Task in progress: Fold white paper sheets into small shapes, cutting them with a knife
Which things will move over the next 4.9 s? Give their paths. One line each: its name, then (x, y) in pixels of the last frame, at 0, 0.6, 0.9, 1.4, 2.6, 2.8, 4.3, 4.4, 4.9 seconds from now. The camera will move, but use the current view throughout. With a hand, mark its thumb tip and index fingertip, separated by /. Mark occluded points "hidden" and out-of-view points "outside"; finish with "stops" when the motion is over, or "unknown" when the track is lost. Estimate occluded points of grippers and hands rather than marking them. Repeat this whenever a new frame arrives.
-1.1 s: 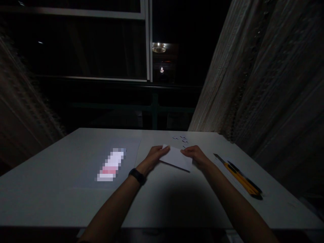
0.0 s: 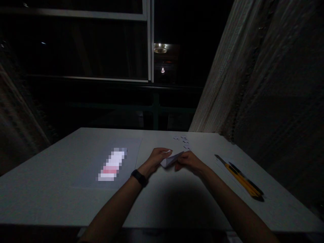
folded white paper: (171, 161) (171, 160) (173, 161) (176, 161) (176, 160) (177, 161) (176, 158) stops
left hand: (173, 153)/(173, 153) (170, 151)/(172, 149) (171, 150)/(172, 150) (173, 153)/(173, 150) (174, 153)/(173, 151) (174, 154)/(174, 151) (174, 153)/(173, 147) (173, 153)/(172, 146) (174, 152)/(176, 147)
right hand: (178, 160)/(174, 164) (175, 155)/(178, 159) (176, 154)/(179, 154) (178, 153)/(179, 152) (178, 151)/(178, 152) (178, 152)/(178, 152) (180, 149)/(179, 150) stops

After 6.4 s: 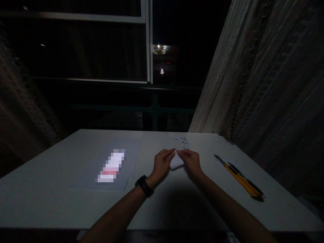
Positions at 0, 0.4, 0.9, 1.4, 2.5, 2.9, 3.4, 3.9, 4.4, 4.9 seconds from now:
folded white paper: (177, 161) (177, 161) (177, 160) (177, 161) (177, 161) (173, 156) (172, 155) stops
left hand: (174, 154)/(176, 150) (175, 153)/(177, 151) (174, 154)/(176, 150) (175, 155)/(177, 151) (174, 153)/(175, 151) (169, 151)/(171, 148) (168, 150)/(169, 146) stops
right hand: (177, 152)/(177, 154) (178, 152)/(178, 155) (179, 151)/(178, 155) (180, 151)/(179, 156) (178, 152)/(178, 156) (175, 154)/(174, 157) (173, 155)/(172, 157) (173, 156)/(173, 156) (169, 160)/(173, 153) (167, 162)/(175, 152)

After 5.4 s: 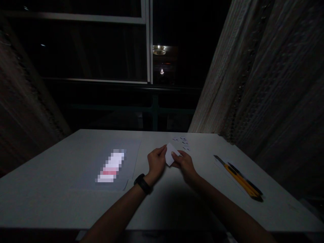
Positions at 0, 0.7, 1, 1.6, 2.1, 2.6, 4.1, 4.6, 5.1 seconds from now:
folded white paper: (171, 154) (171, 163) (175, 161) (176, 163) (174, 161) (174, 164) (171, 171) (170, 169) (164, 163)
left hand: (167, 149)/(168, 146) (171, 151)/(170, 147) (172, 154)/(173, 152) (172, 154)/(172, 154) (169, 153)/(171, 153) (172, 154)/(172, 156) (173, 155)/(172, 158) (171, 154)/(170, 158) (165, 150)/(163, 155)
right hand: (173, 154)/(173, 154) (174, 156)/(175, 159) (178, 151)/(179, 156) (178, 151)/(179, 157) (175, 153)/(179, 161) (176, 154)/(179, 161) (170, 160)/(174, 166) (172, 160)/(172, 165) (171, 162)/(170, 167)

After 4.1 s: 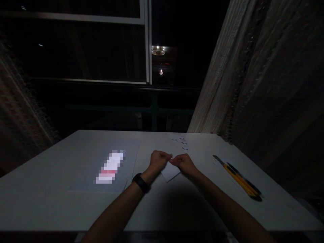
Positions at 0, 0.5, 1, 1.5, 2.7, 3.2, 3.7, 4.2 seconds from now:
folded white paper: (170, 171) (169, 170) (164, 164) (167, 163) (172, 162) (170, 158) (165, 167) (165, 168)
left hand: (172, 155)/(171, 158) (171, 154)/(169, 159) (164, 150)/(162, 156) (166, 150)/(165, 154) (174, 164)/(170, 153) (170, 158)/(166, 151) (172, 157)/(169, 154) (169, 155)/(167, 158)
right hand: (170, 161)/(173, 166) (171, 160)/(172, 165) (170, 163)/(169, 167) (177, 155)/(179, 161) (180, 160)/(178, 153) (181, 154)/(180, 149) (169, 167)/(174, 170) (172, 168)/(174, 170)

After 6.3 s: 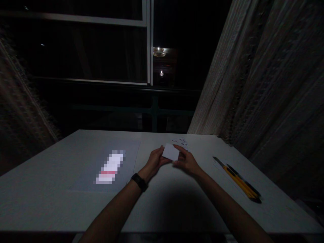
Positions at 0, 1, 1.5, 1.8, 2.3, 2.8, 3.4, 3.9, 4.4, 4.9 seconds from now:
left hand: (164, 146)/(169, 149) (169, 151)/(167, 154) (169, 153)/(168, 153) (171, 155)/(169, 155) (171, 154)/(167, 157) (175, 157)/(172, 158) (173, 156)/(171, 157) (173, 155)/(171, 157) (173, 155)/(172, 154) (172, 157)/(171, 153)
right hand: (174, 164)/(173, 146) (174, 158)/(176, 147) (180, 170)/(172, 153) (175, 173)/(170, 166) (176, 159)/(173, 160) (176, 154)/(176, 156) (177, 153)/(177, 150) stops

